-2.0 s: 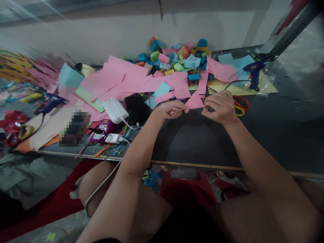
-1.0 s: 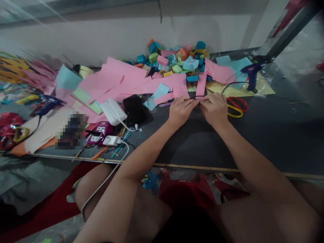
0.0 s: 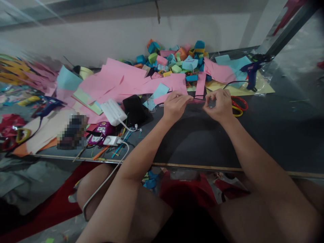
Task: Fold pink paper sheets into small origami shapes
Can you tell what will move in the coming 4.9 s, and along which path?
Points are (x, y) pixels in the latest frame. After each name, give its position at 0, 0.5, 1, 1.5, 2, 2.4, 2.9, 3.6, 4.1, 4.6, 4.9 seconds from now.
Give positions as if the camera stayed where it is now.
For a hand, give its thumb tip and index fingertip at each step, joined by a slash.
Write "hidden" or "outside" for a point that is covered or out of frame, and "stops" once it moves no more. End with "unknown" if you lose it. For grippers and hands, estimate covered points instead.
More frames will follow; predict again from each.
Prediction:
pink origami paper: (195, 101) (191, 100) (198, 99) (196, 106) (194, 108) (192, 105) (194, 104) (194, 98) (194, 102) (193, 102) (196, 105)
left hand: (189, 99)/(191, 98) (183, 90)/(185, 92) (197, 117)/(195, 94) (186, 106)/(192, 99) (188, 112)/(192, 102) (185, 98)/(179, 109) (186, 98)/(183, 109) (178, 96)/(182, 94) (183, 95)/(182, 99) (183, 93)/(182, 99) (192, 105)/(187, 107)
right hand: (206, 103)/(208, 100) (197, 101)/(198, 100) (199, 98)/(202, 105) (195, 101)/(199, 106) (194, 105)/(200, 109) (192, 110)/(198, 112) (195, 104)/(199, 108) (196, 102)/(205, 106) (205, 95)/(206, 102) (201, 98)/(202, 101) (196, 107)/(198, 103)

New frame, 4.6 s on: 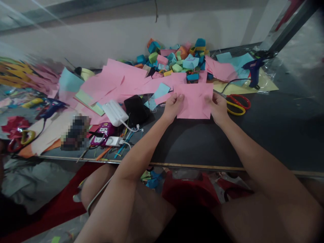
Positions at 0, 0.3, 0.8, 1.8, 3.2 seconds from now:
pink origami paper: (195, 101) (197, 105) (193, 119) (196, 113) (195, 114)
left hand: (185, 92)/(183, 98) (193, 104)/(189, 107) (190, 107)/(188, 110) (199, 106)/(195, 106) (197, 101)/(193, 103)
right hand: (202, 96)/(203, 100) (198, 106)/(199, 102) (218, 90)/(198, 109) (196, 102)/(196, 100) (194, 102)/(195, 100)

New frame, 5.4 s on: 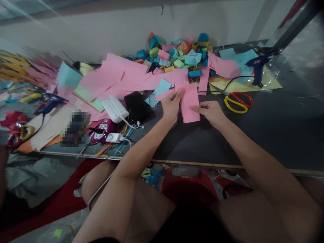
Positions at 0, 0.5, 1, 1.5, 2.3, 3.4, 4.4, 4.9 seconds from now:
pink origami paper: (190, 103) (189, 102) (190, 100) (188, 98) (191, 101) (193, 106) (196, 113) (192, 104)
left hand: (183, 87)/(182, 94) (182, 85)/(182, 94) (184, 86)/(183, 98) (185, 90)/(182, 99) (189, 94)/(188, 97) (196, 95)/(186, 106) (205, 106)/(194, 112) (193, 94)/(183, 106)
right hand: (188, 109)/(193, 110) (185, 115)/(188, 108) (186, 116)/(189, 107) (185, 111)/(190, 113) (188, 108)/(196, 116) (195, 100)/(202, 114) (210, 94)/(215, 111) (187, 110)/(199, 122)

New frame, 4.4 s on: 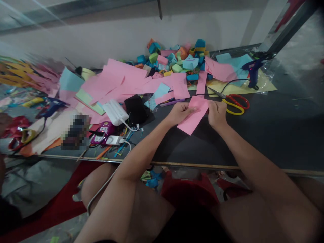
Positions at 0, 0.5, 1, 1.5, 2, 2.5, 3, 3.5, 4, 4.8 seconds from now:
pink origami paper: (194, 115) (189, 107) (190, 106) (192, 104) (191, 106) (191, 102) (190, 103) (190, 104) (192, 108) (194, 113)
left hand: (202, 109)/(192, 114) (191, 97)/(181, 108) (191, 97)/(185, 106) (189, 100)/(188, 98) (192, 102)/(189, 95) (190, 96)/(186, 103) (191, 97)/(187, 102) (192, 98)/(188, 103) (195, 105)/(194, 105) (194, 111)/(194, 102)
right hand: (207, 97)/(212, 113) (185, 112)/(197, 124) (191, 106)/(192, 108) (197, 102)/(193, 102) (195, 104)/(194, 99) (192, 103)/(196, 107) (192, 103)/(196, 109) (191, 106)/(195, 110) (194, 103)/(197, 105) (196, 105)/(196, 108)

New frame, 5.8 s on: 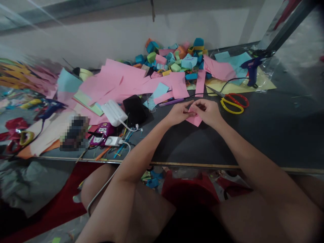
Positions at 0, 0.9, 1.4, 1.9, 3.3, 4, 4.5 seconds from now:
pink origami paper: (195, 115) (193, 101) (195, 103) (196, 104) (197, 105) (189, 97) (195, 102)
left hand: (196, 113)/(196, 105) (191, 102)/(188, 107) (191, 103)/(192, 104) (191, 104)/(192, 105) (192, 104)/(192, 105) (185, 98)/(183, 99) (191, 106)/(194, 106)
right hand: (192, 106)/(191, 108) (196, 99)/(197, 101) (197, 104)/(197, 101) (200, 106)/(202, 103) (197, 108)/(200, 101) (208, 100)/(212, 92) (198, 110)/(200, 105)

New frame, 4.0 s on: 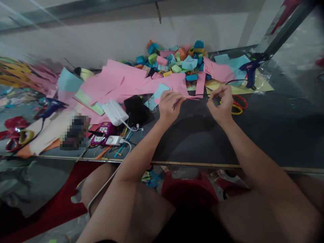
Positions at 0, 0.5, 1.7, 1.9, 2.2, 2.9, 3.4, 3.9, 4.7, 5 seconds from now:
pink origami paper: (190, 98) (195, 103) (185, 98) (188, 100) (190, 98) (191, 102) (190, 102) (191, 99) stops
left hand: (185, 98)/(184, 99) (191, 107)/(195, 106) (177, 92)/(177, 93) (180, 93)/(180, 94) (190, 96)/(185, 104) (191, 101)/(187, 106) (187, 98)/(185, 103) (187, 99)/(185, 104) (196, 113)/(189, 93) (192, 107)/(185, 92)
right hand: (208, 100)/(212, 93) (198, 110)/(200, 105) (204, 102)/(208, 96) (192, 105)/(193, 103) (192, 102)/(193, 107) (192, 103)/(194, 105) (193, 103)/(194, 105) (193, 102)/(195, 105) (191, 105)/(197, 109) (196, 101)/(200, 103)

